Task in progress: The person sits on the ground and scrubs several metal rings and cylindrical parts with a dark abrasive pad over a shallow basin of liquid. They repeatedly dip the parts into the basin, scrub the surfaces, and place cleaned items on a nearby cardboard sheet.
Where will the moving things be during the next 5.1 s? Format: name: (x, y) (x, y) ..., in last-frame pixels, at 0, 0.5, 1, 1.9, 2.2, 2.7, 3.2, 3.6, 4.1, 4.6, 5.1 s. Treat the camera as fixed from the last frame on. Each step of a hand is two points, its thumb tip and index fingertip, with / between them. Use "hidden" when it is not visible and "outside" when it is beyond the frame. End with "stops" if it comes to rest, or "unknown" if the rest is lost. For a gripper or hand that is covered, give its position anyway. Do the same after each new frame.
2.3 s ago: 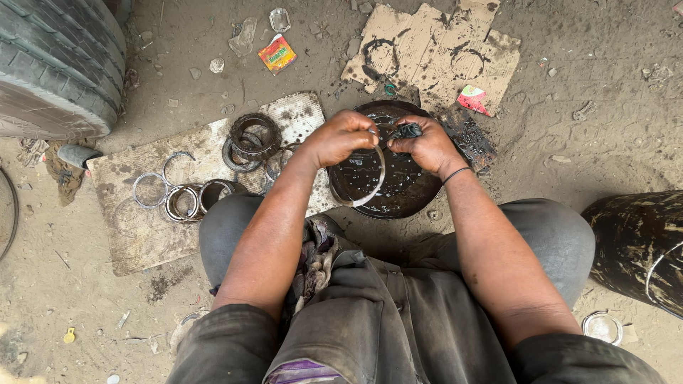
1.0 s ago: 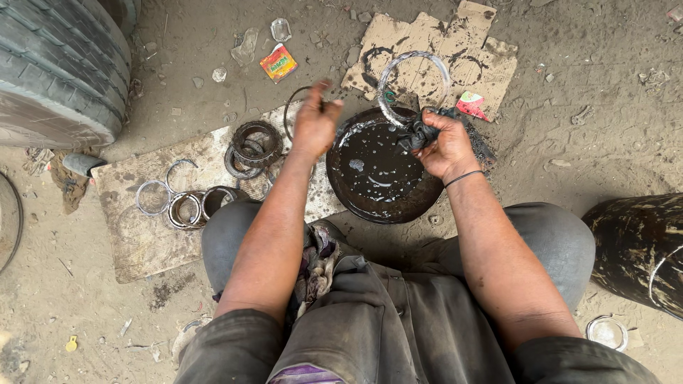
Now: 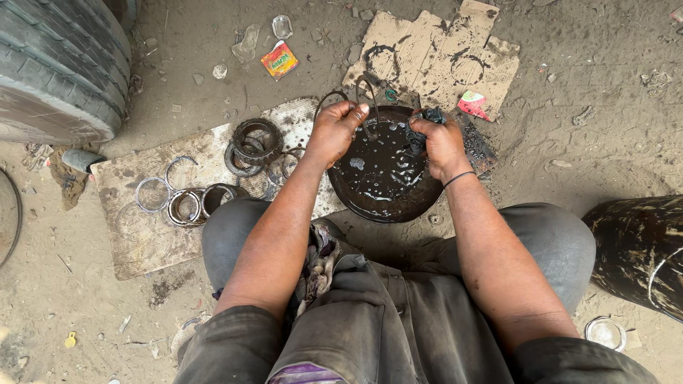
dark abrasive pad: (425, 124) (382, 147) (401, 137) (398, 144) (415, 131) (416, 128) (393, 137) (427, 126) (426, 141) (409, 152) (411, 154)
thin metal ring: (333, 119) (341, 108) (335, 102) (318, 110) (306, 114) (306, 97) (319, 116) (328, 130) (322, 129) (325, 128) (335, 125)
flat metal ring: (366, 108) (374, 119) (382, 129) (386, 108) (391, 98) (380, 119) (384, 98) (391, 110) stops
left hand: (368, 106)/(366, 122) (362, 143)/(368, 145) (369, 138)/(367, 139) (360, 106)/(361, 112) (360, 108)/(346, 101) (355, 110)/(351, 105) (365, 111)/(368, 115) (370, 120)/(369, 127) (366, 119)/(363, 126) (367, 115)/(365, 123) (368, 113)/(371, 118)
right hand: (413, 124)/(414, 115) (391, 157)/(378, 125) (395, 146)/(397, 129) (393, 138)/(395, 134) (406, 130)/(408, 128) (402, 136)/(404, 132) (396, 134)/(399, 125) (418, 124)/(428, 114) (433, 104)/(429, 110) (402, 132)/(407, 132) (404, 131)/(408, 127)

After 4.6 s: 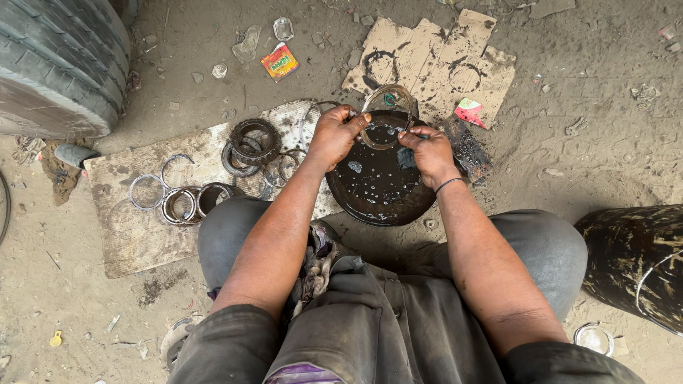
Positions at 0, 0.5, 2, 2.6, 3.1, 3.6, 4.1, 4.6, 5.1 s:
dark abrasive pad: (408, 156) (409, 157) (438, 146) (411, 158) (370, 150) (413, 149) (374, 128) (399, 132) (389, 143)
thin metal ring: (326, 128) (335, 126) (318, 126) (292, 106) (268, 109) (268, 102) (325, 119) (321, 122) (327, 124)
flat metal ring: (387, 117) (391, 116) (370, 108) (343, 75) (321, 72) (333, 76) (355, 103) (376, 128) (364, 125)
left hand: (368, 118)/(365, 125) (369, 115)/(371, 120) (345, 98)/(350, 109) (315, 75)/(322, 79) (297, 74)/(303, 78) (310, 74)/(314, 74) (352, 141)/(361, 140) (361, 124)/(363, 120) (342, 104)/(346, 111)
right hand: (401, 136)/(406, 136) (403, 135)/(407, 131) (442, 124)/(445, 121) (400, 152)/(412, 146) (357, 154)/(360, 146) (417, 121)/(418, 119) (373, 142)/(373, 109) (387, 143)/(392, 122) (388, 143)/(395, 136)

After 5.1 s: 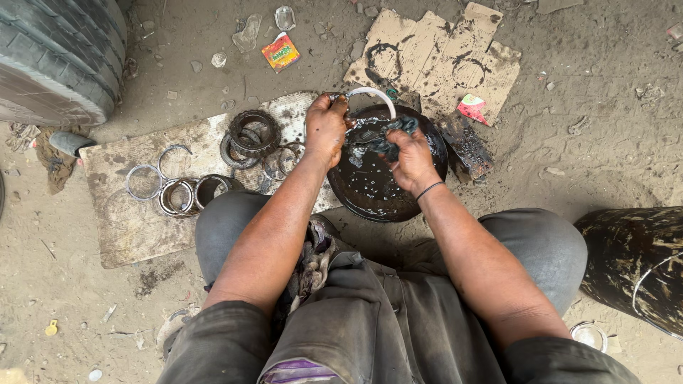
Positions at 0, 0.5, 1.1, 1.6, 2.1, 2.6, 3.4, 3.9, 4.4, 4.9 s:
dark abrasive pad: (393, 135) (403, 128) (396, 134) (388, 141) (398, 129) (421, 147) (393, 156) (359, 146) (388, 152) (399, 156)
thin metal ring: (329, 117) (336, 119) hidden hidden (321, 117) (320, 135) (332, 131) (334, 137) stops
flat metal ring: (367, 117) (380, 126) (373, 119) (369, 115) (364, 102) (340, 136) (362, 151) (369, 153) (378, 154) (387, 156)
left hand: (345, 96)/(349, 102) (381, 122)/(379, 116) (350, 97)/(354, 101) (344, 97)/(346, 97) (344, 95)/(347, 101) (340, 121)/(332, 116) (354, 149)/(353, 146) (355, 152)/(355, 153) (373, 158)/(374, 154) (382, 153)/(388, 149)
right hand: (391, 136)/(399, 128) (391, 140)/(396, 121) (396, 135)/(403, 126) (394, 136)/(397, 129) (415, 123)/(411, 122) (423, 149)/(425, 151) (398, 178)/(396, 168) (371, 166)/(365, 133) (383, 166)/(395, 143) (388, 162)/(409, 153)

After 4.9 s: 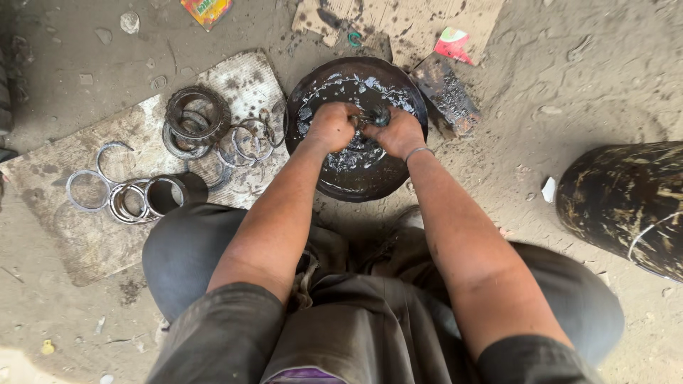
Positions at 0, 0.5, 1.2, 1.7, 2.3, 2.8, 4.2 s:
dark abrasive pad: (375, 117) (377, 121) (388, 108) (395, 130) (389, 162) (389, 149) (386, 184)
flat metal ring: (361, 119) hidden hidden hidden (362, 155) (367, 171) (359, 174)
left hand: (353, 118)/(361, 110) (351, 123)/(352, 117) (357, 116)/(366, 103) (367, 132)/(370, 118) (348, 157)/(348, 153) (349, 182)/(352, 179) (344, 179)/(343, 176)
right hand: (363, 129)/(387, 109) (361, 132)/(389, 109) (372, 127)/(392, 101) (373, 147)/(395, 119) (381, 157)/(386, 158) (384, 144)/(401, 140) (391, 190)/(387, 175)

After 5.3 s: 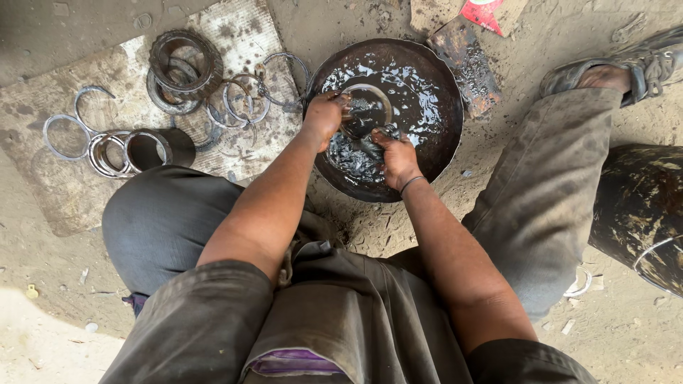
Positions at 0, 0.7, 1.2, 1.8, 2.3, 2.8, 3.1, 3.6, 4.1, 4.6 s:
dark abrasive pad: (380, 142) (370, 145) (424, 119) (382, 119) (404, 124) (403, 147) (405, 143) (407, 135) (392, 153) (383, 140)
flat metal ring: (365, 111) (368, 105) (350, 102) (361, 129) (371, 116) (243, 96) (247, 102) (212, 124) stops
flat metal ring: hidden hidden hidden hidden hidden hidden hidden hidden (376, 160) (372, 136)
left hand: (348, 96)/(349, 96) (348, 104)/(351, 106) (338, 112)/(341, 113) (356, 133)/(358, 131) (363, 117)/(362, 120) (249, 78)/(249, 69) (248, 90)/(240, 81) (340, 182)/(346, 179) (346, 173)/(344, 173) (364, 135)/(359, 144)
right hand: (375, 133)/(378, 132) (370, 131)/(370, 137) (405, 147)/(423, 119) (369, 125)/(383, 115) (385, 117)/(411, 110) (396, 148)/(416, 141) (393, 148)/(414, 139) (408, 157)/(401, 140) (400, 160)/(400, 144) (377, 158)/(384, 120)

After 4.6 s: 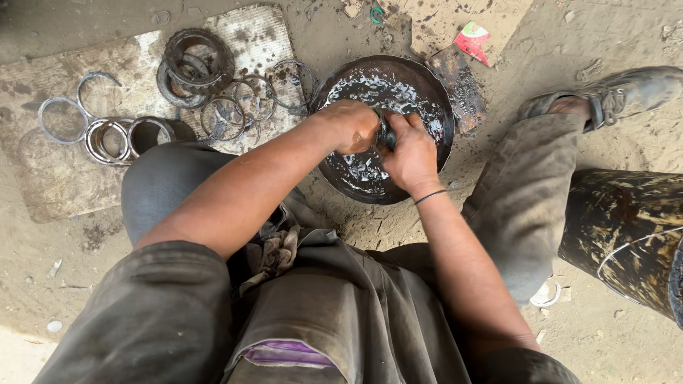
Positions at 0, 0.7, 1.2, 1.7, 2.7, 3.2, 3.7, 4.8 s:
dark abrasive pad: (386, 132) (399, 133) (413, 129) (400, 135) (394, 133) (382, 142) (375, 147) (373, 163)
flat metal ring: (376, 130) (370, 118) (373, 109) (370, 111) (370, 108) (380, 102) (374, 92) (270, 51)
left hand: (367, 129)/(362, 138) (381, 101)/(374, 98) (371, 83)/(367, 87) (368, 87)/(366, 89) (362, 81)/(363, 88) (354, 79)/(356, 79) (358, 60)/(362, 67) (277, 48)/(267, 30)
right hand: (379, 149)/(388, 114) (382, 138)/(387, 128) (399, 131)/(401, 122) (387, 135)/(388, 122) (381, 134)/(383, 124) (383, 127)/(381, 127) (367, 145)/(371, 142) (369, 170)/(376, 165)

